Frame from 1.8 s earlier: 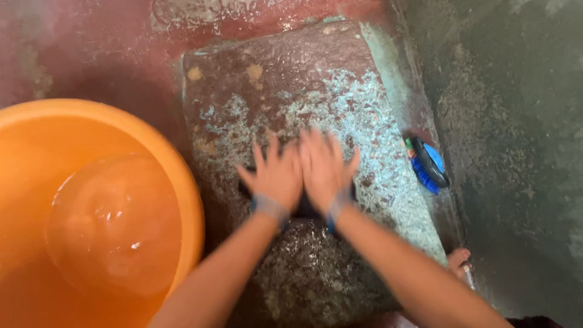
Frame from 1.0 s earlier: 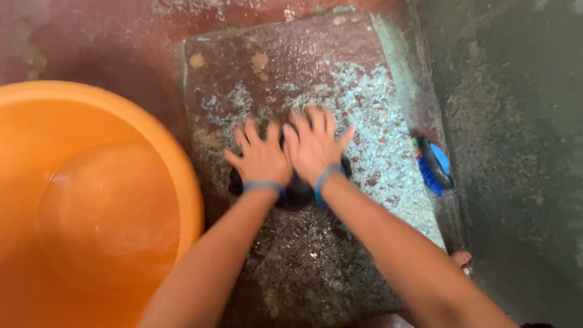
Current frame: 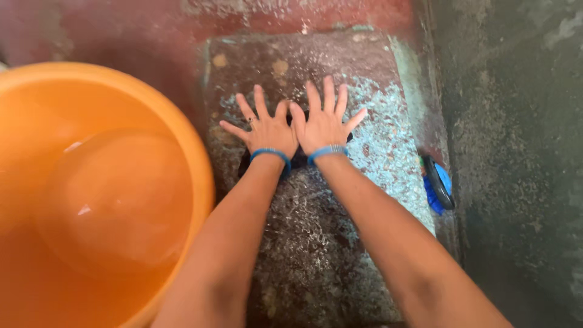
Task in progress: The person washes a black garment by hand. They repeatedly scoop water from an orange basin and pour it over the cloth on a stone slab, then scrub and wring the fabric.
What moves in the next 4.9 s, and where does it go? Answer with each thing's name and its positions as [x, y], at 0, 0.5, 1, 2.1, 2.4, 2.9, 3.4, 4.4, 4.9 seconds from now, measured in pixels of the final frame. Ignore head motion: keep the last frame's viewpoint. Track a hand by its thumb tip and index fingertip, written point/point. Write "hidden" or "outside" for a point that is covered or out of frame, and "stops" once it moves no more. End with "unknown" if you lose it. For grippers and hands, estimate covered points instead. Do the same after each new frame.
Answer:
black garment: [295, 146] [294, 170] [294, 165] [289, 159] [290, 160] [300, 159] [325, 142] [308, 134] [308, 137]
left hand: [292, 128]/[284, 121] [299, 188]/[291, 183] [287, 142]/[283, 155] [283, 124]/[279, 138] [283, 123]/[279, 138] [295, 143]/[286, 138] [283, 126]/[296, 108] [136, 138]/[177, 139] [96, 158]/[117, 159]
right hand: [293, 120]/[309, 101] [293, 187]/[300, 179] [282, 136]/[292, 154] [285, 110]/[300, 138] [286, 110]/[299, 137] [294, 140]/[294, 136] [367, 146]/[360, 125] [279, 153]/[281, 142] [285, 161]/[289, 161]

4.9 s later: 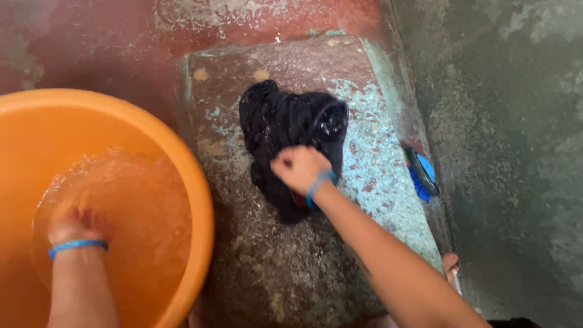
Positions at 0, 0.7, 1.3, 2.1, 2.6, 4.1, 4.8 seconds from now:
black garment: [293, 141] [299, 200] [299, 216] [291, 186] [290, 179] [293, 190] [296, 187]
left hand: [76, 185]/[99, 183] [308, 159]/[302, 165] [295, 182]/[280, 164] [296, 154]/[278, 130] [284, 160]/[275, 136] [300, 159]/[275, 133] [292, 172]/[284, 177]
right hand: [274, 167]/[277, 166] [305, 160]/[306, 154] [297, 177]/[299, 156] [287, 161]/[298, 138] [283, 152]/[295, 126] [285, 161]/[299, 130] [291, 169]/[295, 175]

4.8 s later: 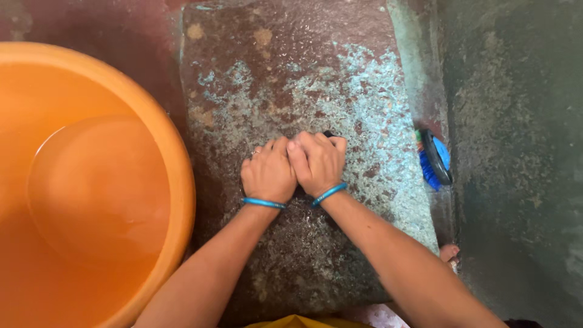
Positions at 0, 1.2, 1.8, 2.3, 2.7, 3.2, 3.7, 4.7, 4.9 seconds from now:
black garment: [296, 164] [297, 159] [300, 156] [306, 164] [318, 149] [292, 119] [295, 136] [293, 141] [300, 141]
left hand: [292, 148]/[285, 152] [292, 126]/[287, 136] [297, 130]/[290, 126] [307, 199]/[294, 173] [244, 112]/[243, 108] [221, 134]/[220, 134] [94, 144]/[110, 141] [153, 119]/[187, 133] [278, 138]/[275, 112]
right hand: [291, 146]/[295, 152] [293, 120]/[295, 137] [297, 132]/[295, 126] [331, 199]/[346, 141] [380, 138]/[379, 135] [364, 184]/[367, 168] [275, 155]/[281, 114] [275, 142]/[277, 115] [278, 144]/[280, 122]

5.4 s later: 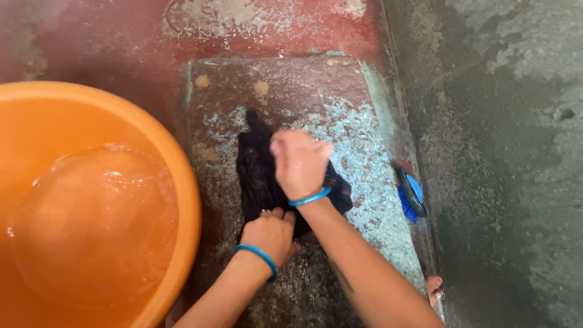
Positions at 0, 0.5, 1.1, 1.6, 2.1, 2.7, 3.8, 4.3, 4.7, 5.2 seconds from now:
black garment: [284, 182] [287, 201] [289, 229] [292, 235] [292, 232] [291, 226] [287, 216] [285, 214] [289, 186] [287, 173]
left hand: [294, 238]/[284, 217] [279, 153]/[272, 151] [284, 205]/[277, 201] [284, 212]/[281, 199] [281, 223]/[278, 208] [280, 213]/[278, 198] [288, 195]/[279, 204] [286, 188]/[276, 202] [277, 149]/[270, 148] [77, 157]/[94, 153]
right hand: [276, 145]/[279, 141] [283, 159]/[285, 156] [285, 206]/[288, 200] [284, 214]/[281, 195] [285, 225]/[286, 196] [286, 210]/[287, 185] [294, 188]/[292, 205] [292, 182]/[296, 208] [292, 143]/[298, 145] [293, 221]/[287, 199]

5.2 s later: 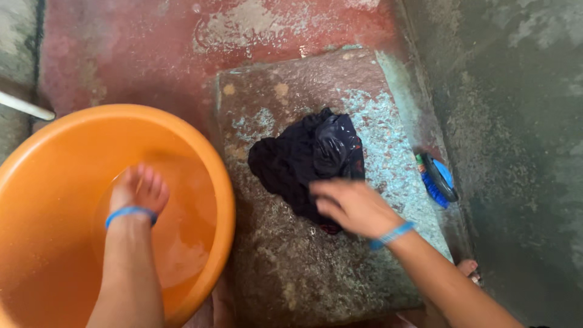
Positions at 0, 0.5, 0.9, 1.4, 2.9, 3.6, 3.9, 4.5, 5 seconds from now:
black garment: [312, 166] [321, 171] [312, 171] [314, 174] [314, 210] [311, 199] stops
left hand: [133, 165]/[146, 160] [209, 170]/[243, 170] [150, 192]/[167, 193] [321, 147]/[308, 143] [315, 194]/[306, 199] [311, 167]/[307, 183] stops
right hand: [320, 210]/[313, 190] [299, 180]/[297, 160] [301, 173]/[299, 156] [318, 155]/[324, 135] [313, 199]/[316, 195] [312, 174]/[315, 187] [313, 174]/[315, 186] [313, 173]/[315, 187] [313, 178]/[315, 184]

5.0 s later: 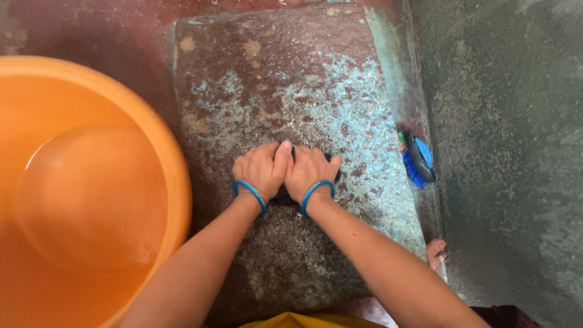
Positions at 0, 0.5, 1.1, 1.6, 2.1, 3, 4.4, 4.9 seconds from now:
black garment: [286, 178] [287, 172] [311, 140] [287, 148] [293, 153] [297, 155] [281, 191] [280, 183]
left hand: [287, 145]/[279, 158] [288, 149]/[279, 152] [277, 130]/[279, 109] [118, 102]/[130, 96] [115, 150]/[152, 157] [256, 126]/[265, 103] [279, 171]/[275, 182] [276, 154]/[273, 166]
right hand: [288, 153]/[289, 159] [286, 150]/[290, 152] [351, 131]/[361, 109] [279, 179]/[277, 160] [266, 149]/[265, 122] [273, 146]/[276, 129] [287, 164]/[285, 177] [284, 146]/[284, 166]

